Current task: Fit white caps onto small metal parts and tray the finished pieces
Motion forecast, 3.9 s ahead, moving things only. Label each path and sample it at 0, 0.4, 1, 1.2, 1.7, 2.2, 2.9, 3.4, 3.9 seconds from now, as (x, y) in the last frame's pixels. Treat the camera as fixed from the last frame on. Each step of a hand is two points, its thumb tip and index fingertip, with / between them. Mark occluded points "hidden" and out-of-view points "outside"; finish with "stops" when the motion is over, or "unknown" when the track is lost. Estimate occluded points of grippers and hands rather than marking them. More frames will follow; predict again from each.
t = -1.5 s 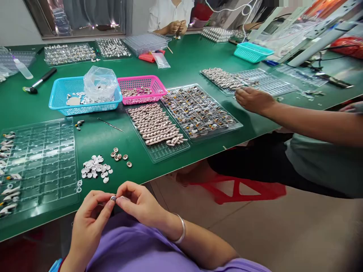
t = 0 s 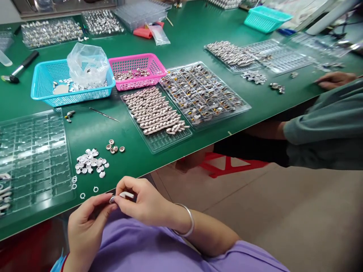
beige earbud with yellow tab: (120, 197) (119, 198) (119, 197) (121, 202) (117, 200) (115, 204) (119, 207) (120, 208) (121, 209)
left hand: (113, 205)/(110, 197) (113, 206)/(110, 199) (110, 211)/(110, 208) (111, 213)/(114, 212) (115, 207)/(112, 202) (115, 209)/(114, 203) (116, 211)/(116, 206) (117, 211)/(117, 205) (116, 213)/(118, 209)
right hand: (117, 202)/(120, 202) (118, 202)/(120, 202) (114, 208)/(117, 202) (114, 211)/(118, 205) (114, 203)/(116, 204) (116, 204)/(115, 208) (119, 210)/(112, 211) (123, 212)/(120, 203) (123, 212)/(120, 204)

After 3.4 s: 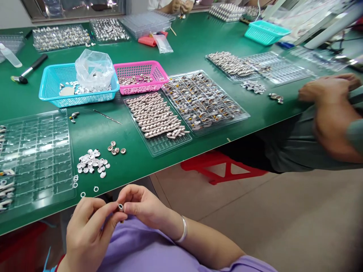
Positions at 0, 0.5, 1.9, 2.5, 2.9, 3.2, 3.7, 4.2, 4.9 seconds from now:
left hand: (117, 209)/(117, 204) (115, 211)/(118, 207) (113, 216)/(117, 213) (113, 211)/(121, 205) (116, 208)/(122, 205) (111, 205)/(113, 195) (111, 200)/(110, 207) (115, 204)/(114, 205) (115, 201)/(113, 199)

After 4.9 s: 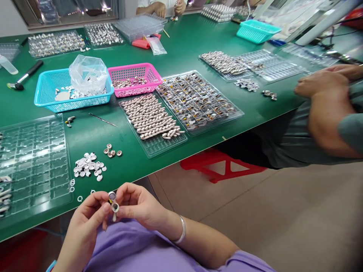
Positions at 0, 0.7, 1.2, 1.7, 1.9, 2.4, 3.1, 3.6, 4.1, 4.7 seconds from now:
beige earbud with yellow tab: (115, 207) (114, 210) (114, 212) (116, 213) (116, 215) (116, 211) (110, 201) (111, 201) (113, 205) (112, 205)
left hand: (111, 204)/(110, 202) (109, 207)/(105, 212) (113, 210)/(104, 219) (117, 209)/(113, 211) (116, 213)/(116, 212) (111, 216)/(114, 207) (110, 209)/(110, 200) (110, 208)/(111, 199) (113, 206)/(116, 219) (113, 206)/(112, 228)
right hand: (120, 217)/(118, 202) (119, 218)/(117, 201) (116, 222)/(114, 209) (116, 222)/(118, 205) (114, 216)/(117, 209) (115, 221)/(116, 210) (117, 210)/(107, 206) (118, 207)/(110, 203) (119, 208)/(115, 206) (119, 210)/(112, 208)

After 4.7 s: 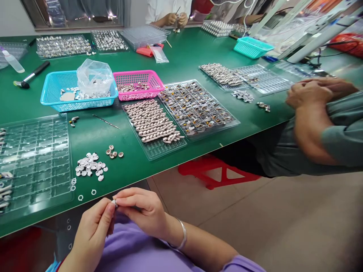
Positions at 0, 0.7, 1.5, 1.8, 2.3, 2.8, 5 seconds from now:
beige earbud with yellow tab: (115, 204) (116, 206) (116, 209) (116, 209) (117, 209) (119, 219) (143, 139)
left hand: (115, 205)/(113, 226) (116, 209)/(112, 232) (118, 209)/(115, 231) (119, 211)/(115, 233) (117, 211)/(116, 231) (122, 216)/(115, 241) unknown
right hand: (121, 209)/(114, 206) (120, 211)/(116, 208) (121, 214)/(115, 213) (122, 209)/(116, 214) (122, 207)/(118, 214) (118, 223)/(120, 221) (147, 138)/(142, 140)

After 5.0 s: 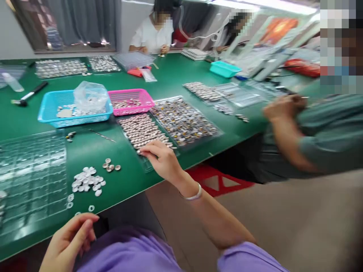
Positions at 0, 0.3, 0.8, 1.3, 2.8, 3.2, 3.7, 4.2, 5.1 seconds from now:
beige earbud with yellow tab: hidden hidden hidden hidden (102, 207) (106, 216) (105, 218) (105, 230) (127, 206)
right hand: (145, 151)/(140, 153) (94, 215)/(88, 218) (73, 232)/(67, 222) (65, 224)/(70, 204) (101, 219)/(105, 202) (107, 222)/(106, 218) (110, 219)/(106, 221) (109, 230)/(108, 229) (124, 207)/(124, 211)

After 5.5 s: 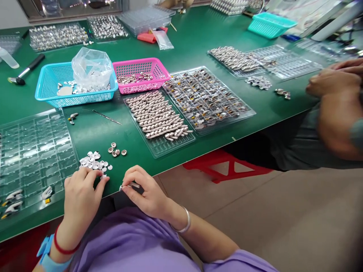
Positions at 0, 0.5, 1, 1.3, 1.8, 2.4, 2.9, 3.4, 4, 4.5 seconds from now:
beige earbud with yellow tab: (126, 187) (110, 183) (107, 196) (110, 203) (111, 194) (111, 196) (110, 201) (112, 199) (149, 165) (136, 181)
small white cap: (104, 176) (98, 171) (96, 181) (98, 186) (103, 196) (104, 198) (103, 205) (107, 200) (145, 164) (132, 181)
left hand: (105, 177)/(101, 176) (98, 173)/(96, 171) (95, 185)/(93, 181) (98, 196)/(101, 188) (106, 202)/(103, 193) (104, 204)/(104, 196) (101, 214)/(88, 209) (107, 201)/(97, 191) (123, 160)/(124, 158) (121, 169)/(124, 164)
right hand: (125, 188)/(125, 190) (108, 184)/(108, 184) (108, 198)/(108, 198) (112, 207)/(110, 210) (109, 196)/(113, 198) (108, 198)/(112, 200) (105, 208)/(107, 207) (114, 203)/(111, 200) (149, 165)/(149, 170) (138, 182)/(136, 183)

